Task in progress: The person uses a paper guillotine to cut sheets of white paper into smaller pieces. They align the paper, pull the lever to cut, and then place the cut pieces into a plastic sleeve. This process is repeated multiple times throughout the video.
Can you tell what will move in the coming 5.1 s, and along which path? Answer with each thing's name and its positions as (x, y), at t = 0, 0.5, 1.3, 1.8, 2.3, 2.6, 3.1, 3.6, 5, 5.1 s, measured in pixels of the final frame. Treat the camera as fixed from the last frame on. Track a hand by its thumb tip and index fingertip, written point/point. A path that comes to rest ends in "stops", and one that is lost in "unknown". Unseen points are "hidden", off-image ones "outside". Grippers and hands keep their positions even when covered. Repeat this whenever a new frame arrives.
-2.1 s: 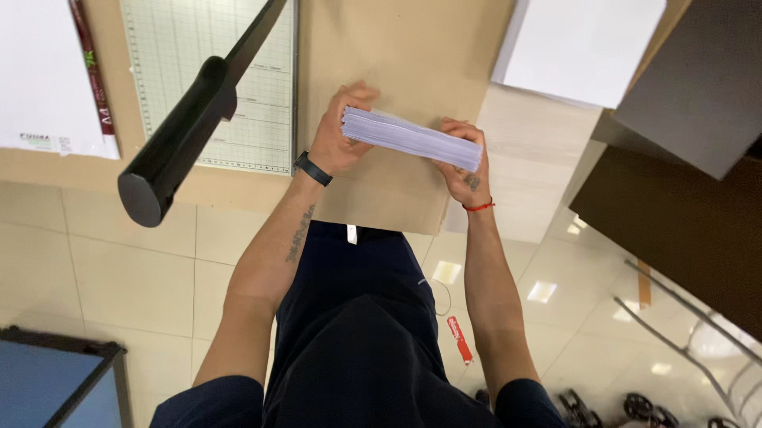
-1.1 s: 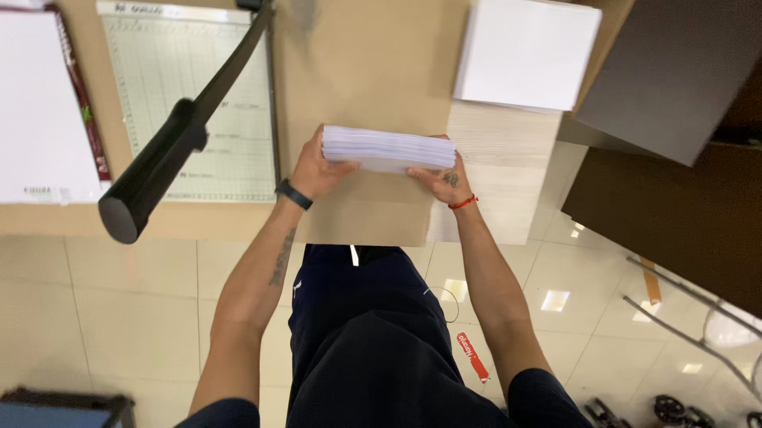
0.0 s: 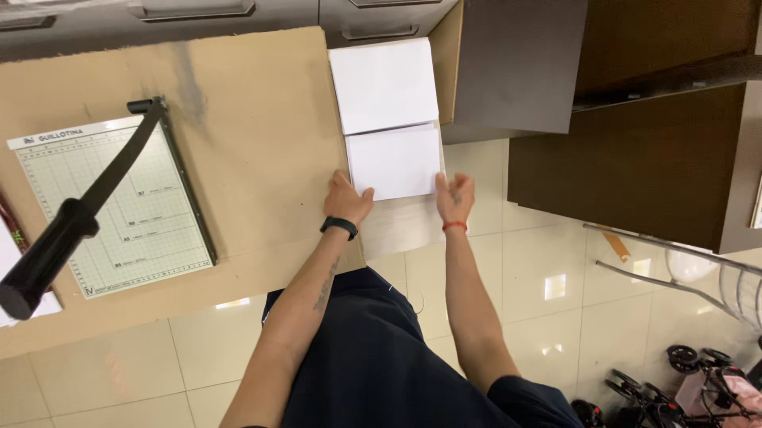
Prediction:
white paper sheet: (10, 262) (10, 262) (10, 262) outside outside outside outside outside (157, 216) (173, 204)
left hand: (373, 191)/(342, 177) (354, 227)/(335, 211) (55, 320)/(63, 334) outside outside outside outside outside (74, 232)/(60, 217) (86, 214)/(58, 191)
right hand: (437, 173)/(456, 174) (378, 224)/(383, 228) (1, 328)/(27, 314) (22, 304)/outside (7, 306)/outside outside (1, 310)/outside outside (222, 234)/(228, 242) (236, 224)/(241, 231)

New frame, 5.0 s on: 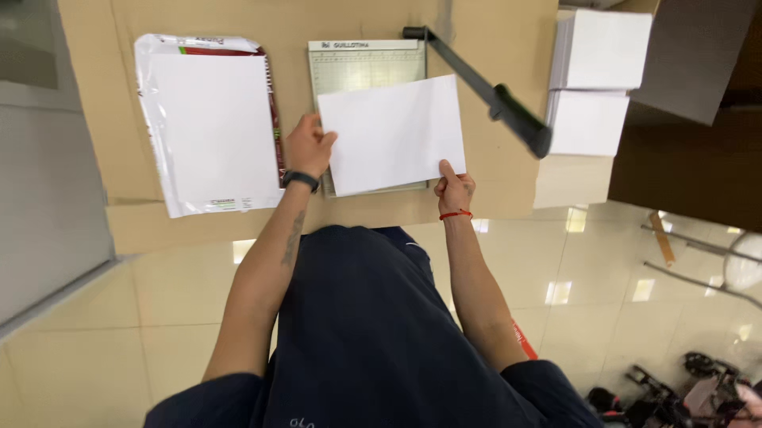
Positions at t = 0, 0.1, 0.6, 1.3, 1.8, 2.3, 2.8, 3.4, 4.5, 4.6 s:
black guillotine lever: (488, 93) (488, 93) (488, 93) (488, 93) (488, 93) (488, 93) (488, 93) (488, 93) (450, 123) (494, 99)
white paper sheet: (392, 134) (410, 125) (422, 107) (434, 101) (429, 103) (430, 100) (429, 98) (427, 94) (411, 104) (410, 101)
left hand: (335, 134)/(324, 119) (351, 119)/(338, 93) (381, 105)/(388, 77) (396, 99)/(395, 69) (401, 96)/(400, 67) (409, 99)/(399, 67) (409, 97)/(399, 66) (409, 97)/(406, 67) (427, 108)/(422, 68) (425, 110)/(419, 72)
right hand: (443, 160)/(444, 169) (455, 153)/(456, 161) (469, 146)/(466, 146) (472, 134)/(474, 138) (472, 143)/(476, 151) (474, 135)/(474, 143) (475, 130)/(475, 140) (617, 87)/(561, 53) (437, 202)/(445, 207) (483, 193)/(471, 183)

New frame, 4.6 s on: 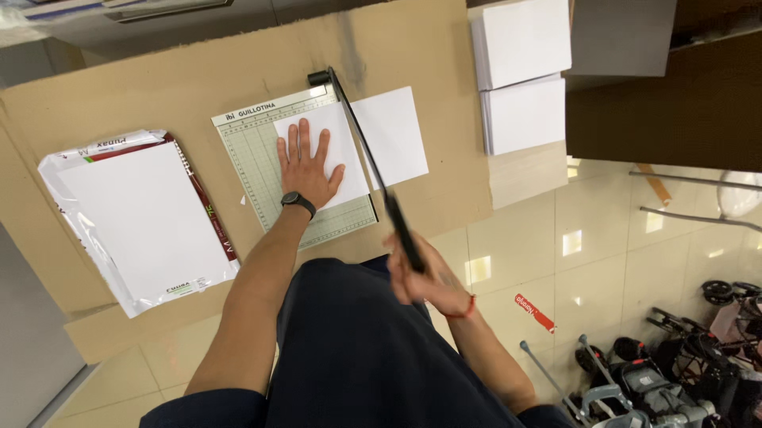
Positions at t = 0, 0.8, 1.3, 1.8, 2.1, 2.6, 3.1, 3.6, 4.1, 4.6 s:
black guillotine lever: (379, 181) (369, 150) stops
white paper sheet: (330, 155) (384, 138) (376, 137) (376, 137) (376, 137) (376, 137) (376, 137) (376, 137) hidden hidden
white paper sheet: (141, 220) (141, 220) (141, 220) (137, 223) (135, 228) (144, 229) (181, 235) (341, 176) (342, 154) (344, 149)
left hand: (344, 164)/(327, 129) (332, 183)/(308, 153) (220, 281)/(192, 277) (205, 301)/(187, 291) (191, 290)/(175, 281) (175, 268)/(184, 269) (194, 294)/(195, 289) (282, 194)/(258, 171) (303, 170)/(294, 142) (308, 167)/(297, 139)
right hand: (392, 276)/(384, 260) (413, 151)/(416, 150) (222, 270)/(229, 263) (202, 274)/(177, 257) (192, 271)/(166, 262) (197, 286)/(173, 264) (238, 236)/(241, 230) (383, 192)/(386, 198) (383, 170)/(401, 188) (386, 165)/(396, 179)

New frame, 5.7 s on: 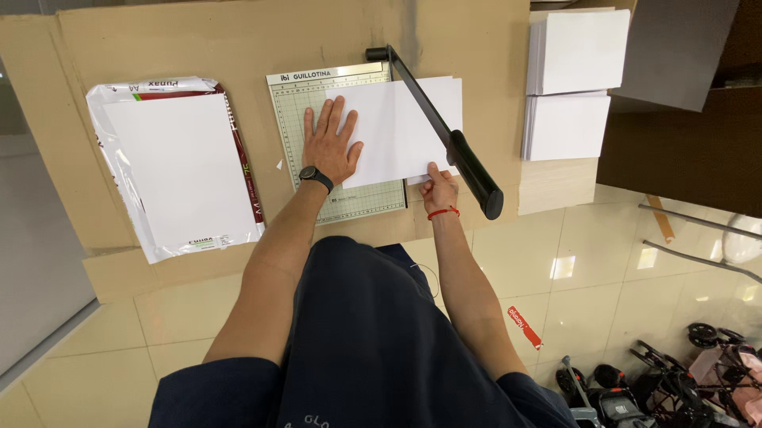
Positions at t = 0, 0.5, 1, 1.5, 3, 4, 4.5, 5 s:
black guillotine lever: (445, 136) (445, 136) (414, 155) (398, 149) (413, 135) stops
white paper sheet: (393, 132) (392, 132) (391, 128) (374, 131) (420, 128) stops
left hand: (363, 141)/(356, 111) (371, 145)/(365, 111) (374, 145)/(366, 108) (385, 148)/(371, 106) (383, 140)/(359, 107) (204, 262)/(190, 257) (196, 240)/(189, 227) (201, 244)/(201, 232)
right hand: (431, 160)/(437, 172) (469, 170)/(461, 177) (419, 237)/(428, 217) (403, 228)/(405, 232) (441, 149)/(442, 150) (226, 231)/(204, 209) (225, 227)/(204, 211) (222, 229)/(199, 212)

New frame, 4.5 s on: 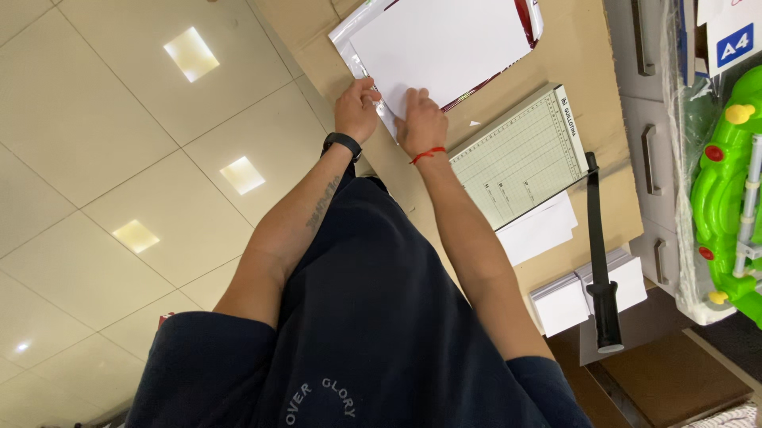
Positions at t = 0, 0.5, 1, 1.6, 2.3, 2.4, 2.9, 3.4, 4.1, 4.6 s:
white paper sheet: (441, 48) (438, 52) (439, 49) (441, 46) (442, 46) (442, 45) (443, 46) (432, 44) (465, 147) (531, 229)
left hand: (367, 97)/(373, 81) (366, 103)/(373, 95) (388, 104)/(388, 99) (392, 102)/(392, 99) (392, 103)/(391, 100) (391, 102)/(391, 100) (387, 107)/(387, 101) (381, 87)/(375, 91) (405, 130)/(400, 125) (530, 197)/(554, 187)
right hand: (397, 122)/(409, 97) (398, 122)/(406, 92) (407, 115)/(407, 91) (392, 113)/(408, 87) (393, 111)/(410, 87) (393, 110)/(409, 87) (404, 106)/(409, 89) (396, 112)/(410, 96) (486, 187)/(483, 182) (509, 258)/(506, 261)

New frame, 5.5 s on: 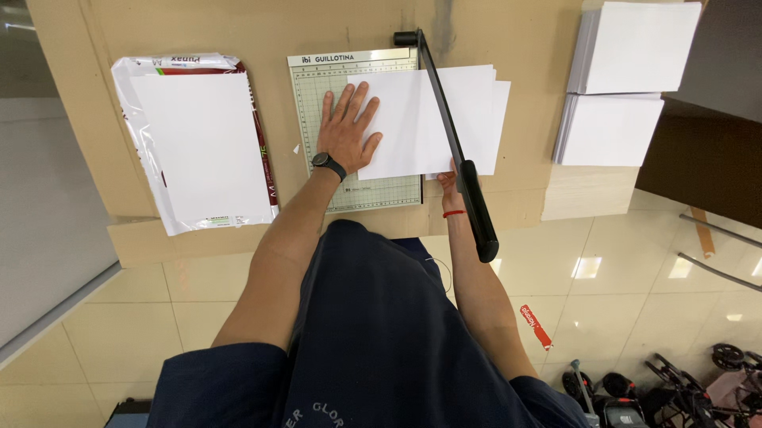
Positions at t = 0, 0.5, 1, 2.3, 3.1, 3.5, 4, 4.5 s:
black guillotine lever: (457, 149) (457, 149) (457, 149) (457, 149) (429, 157) (416, 135) (408, 142) (442, 119)
white paper sheet: (420, 122) (420, 121) (420, 118) (422, 116) (411, 109) (387, 113) stops
left hand: (382, 132)/(379, 98) (382, 132)/(379, 98) (383, 129)/(380, 95) (397, 132)/(395, 94) (389, 126)/(387, 91) (408, 129)/(408, 90) (404, 133)/(405, 93) (405, 127)/(405, 86)
right hand: (457, 153)/(456, 160) (453, 154)/(459, 164) (454, 150)/(452, 158) (455, 155)/(458, 161) (426, 239)/(438, 200) (402, 228)/(409, 233) (408, 214)/(408, 222) (467, 172)/(429, 147)

